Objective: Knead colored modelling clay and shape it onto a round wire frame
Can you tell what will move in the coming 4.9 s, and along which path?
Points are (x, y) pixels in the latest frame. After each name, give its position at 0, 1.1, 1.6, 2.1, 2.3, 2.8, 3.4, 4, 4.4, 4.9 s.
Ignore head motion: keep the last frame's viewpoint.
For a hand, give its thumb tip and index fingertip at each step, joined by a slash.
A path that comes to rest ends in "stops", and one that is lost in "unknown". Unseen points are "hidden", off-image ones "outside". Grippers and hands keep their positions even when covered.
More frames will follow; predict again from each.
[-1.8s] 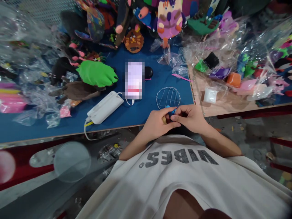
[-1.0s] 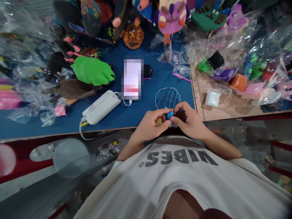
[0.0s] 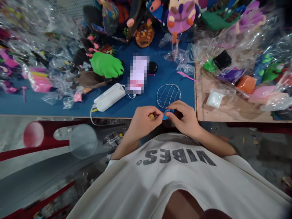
blue clay lump: (168, 114) (169, 109) (170, 108) (173, 109) (173, 109) (173, 115) (175, 117) (176, 118) (173, 114) (173, 114)
tan clay lump: (152, 117) (160, 115) (162, 116) (165, 117) (164, 117) (161, 117) (163, 120) (164, 124) (162, 123) hidden
clear plastic clay wrapper: (167, 114) (169, 110) (171, 110) (173, 111) (174, 111) (175, 116) (177, 119) (178, 119) (173, 117) (172, 117)
left hand: (162, 116)/(162, 119) (177, 121)/(163, 121) (178, 122)/(166, 122) (179, 122)/(170, 123) (177, 122)/(170, 123) (177, 123)/(178, 106) (174, 121)/(180, 108) (180, 130)/(178, 115) (172, 122)/(170, 123) (168, 123)/(165, 129)
right hand: (166, 114)/(165, 110) (167, 116)/(175, 118) (171, 117)/(175, 120) (175, 120)/(177, 123) (174, 119)/(176, 121) (179, 113)/(181, 118) (179, 119)/(181, 120) (176, 121)/(181, 121) (172, 119)/(176, 122) (171, 123)/(177, 128)

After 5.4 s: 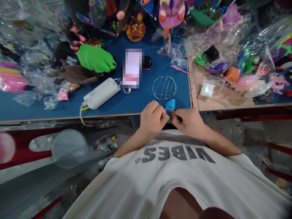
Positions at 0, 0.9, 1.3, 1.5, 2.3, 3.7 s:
blue clay lump: (170, 106) (171, 105) (172, 98) (173, 99) (171, 101) (172, 105)
clear plastic clay wrapper: (170, 109) (171, 109) (172, 103) (172, 102) (171, 106) (172, 102)
left hand: (163, 112)/(162, 119) (167, 110)/(164, 117) (164, 102)/(162, 107) (167, 104)/(167, 105) (166, 107)/(165, 108) (168, 95)/(171, 98)
right hand: (174, 115)/(181, 121) (174, 112)/(179, 118) (179, 103)/(182, 110) (177, 102)/(177, 106) (178, 99)/(177, 101) (176, 98)/(174, 99)

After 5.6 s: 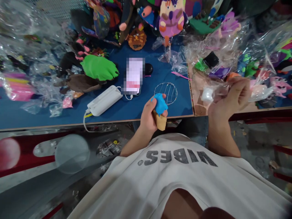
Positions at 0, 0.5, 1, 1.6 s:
blue clay lump: (160, 103) (154, 104) (157, 107) (154, 51)
left hand: (153, 97)/(164, 98) (146, 91)/(158, 98) (148, 93)/(159, 102) (129, 36)/(147, 41)

